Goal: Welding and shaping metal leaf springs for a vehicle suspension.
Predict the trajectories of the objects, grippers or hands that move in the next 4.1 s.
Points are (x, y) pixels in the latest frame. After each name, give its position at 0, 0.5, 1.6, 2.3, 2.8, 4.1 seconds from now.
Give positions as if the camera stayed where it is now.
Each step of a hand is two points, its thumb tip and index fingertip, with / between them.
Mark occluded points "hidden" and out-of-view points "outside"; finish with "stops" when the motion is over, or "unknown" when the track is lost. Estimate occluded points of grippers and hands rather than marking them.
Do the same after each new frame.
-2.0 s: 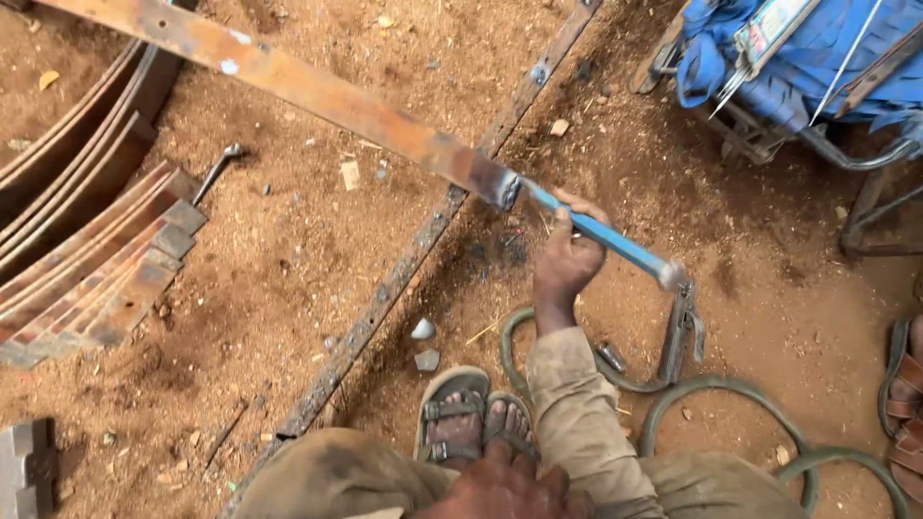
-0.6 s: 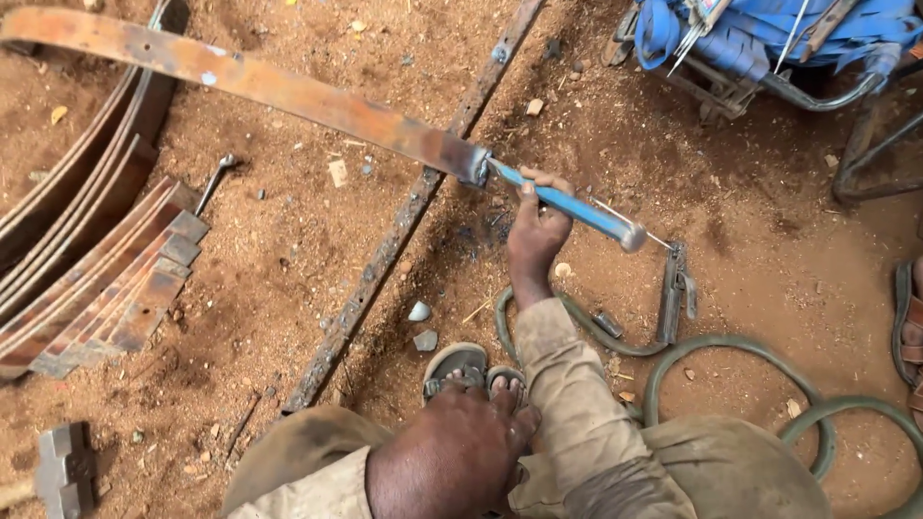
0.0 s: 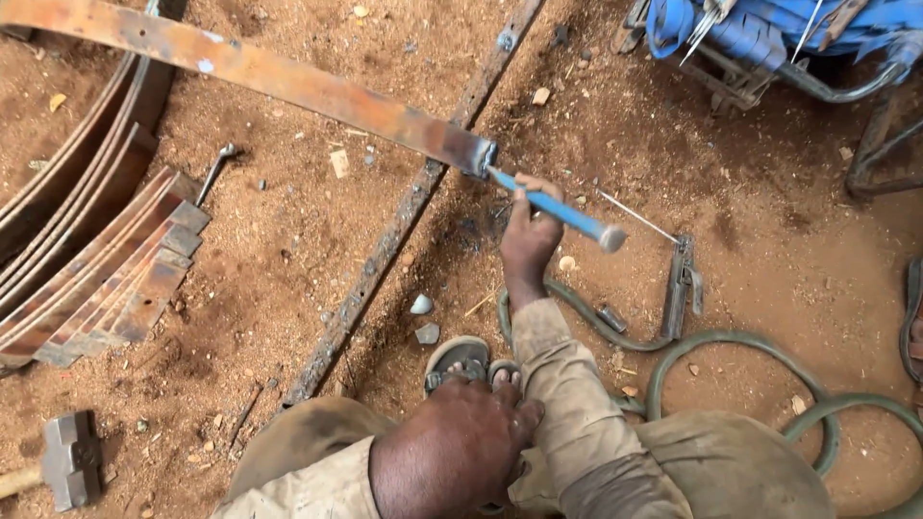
long curved rusty leaf spring with welded eye: (257, 69) (257, 69) (257, 69) (257, 69) (255, 78) (315, 98)
blue chisel: (555, 208) (563, 200) (527, 195) (522, 243) (513, 290) (519, 297)
left hand: (506, 478)/(525, 411) (503, 488)/(516, 418) (517, 473)/(540, 425) (375, 264)/(399, 233) (292, 105)/(287, 106) (341, 144)/(355, 131)
right hand: (525, 192)/(527, 188) (529, 191)/(534, 188) (503, 229)/(506, 228) (510, 265)/(514, 268) (501, 313)/(522, 304) (504, 317)/(530, 314)

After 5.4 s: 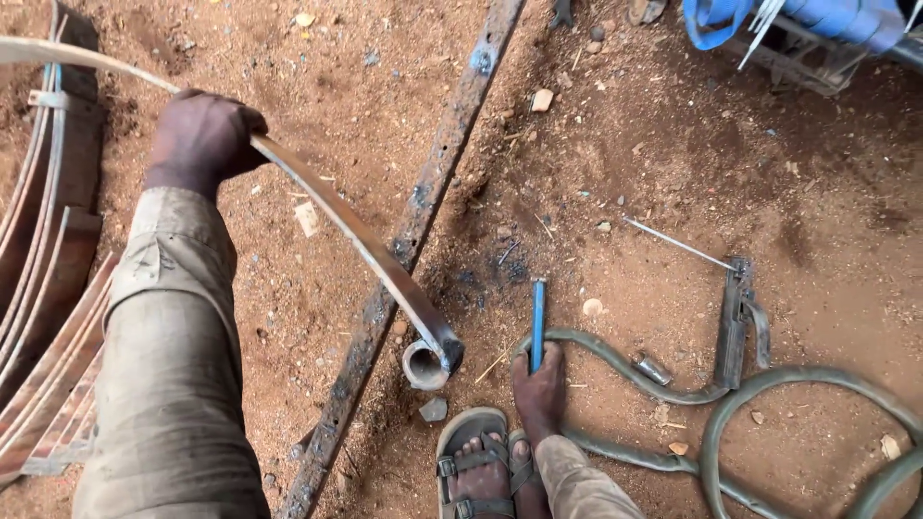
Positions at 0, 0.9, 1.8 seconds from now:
long curved rusty leaf spring with welded eye: (231, 121) (230, 178) (277, 162)
blue chisel: (538, 329) hidden (543, 282)
left hand: (268, 151)/(260, 133) (321, 190)/(315, 197) (175, 96)/(218, 94)
right hand: (523, 355)/(542, 347) (365, 263)/(363, 229) (390, 255)/(405, 232)

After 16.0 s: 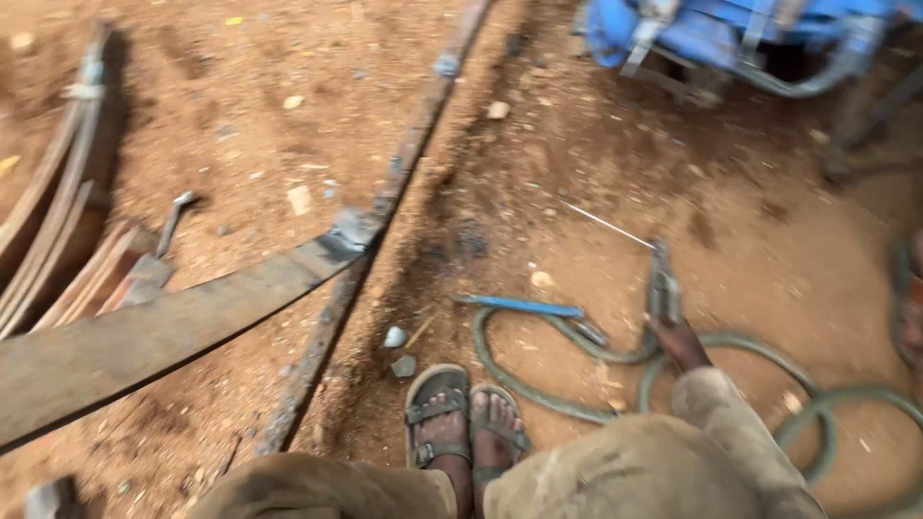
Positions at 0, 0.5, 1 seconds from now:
welding electrode holder with rod and cable: (662, 291) (685, 262) (518, 257)
right hand: (651, 314)/(659, 324) (670, 300)/(677, 299) (552, 336)/(561, 261)

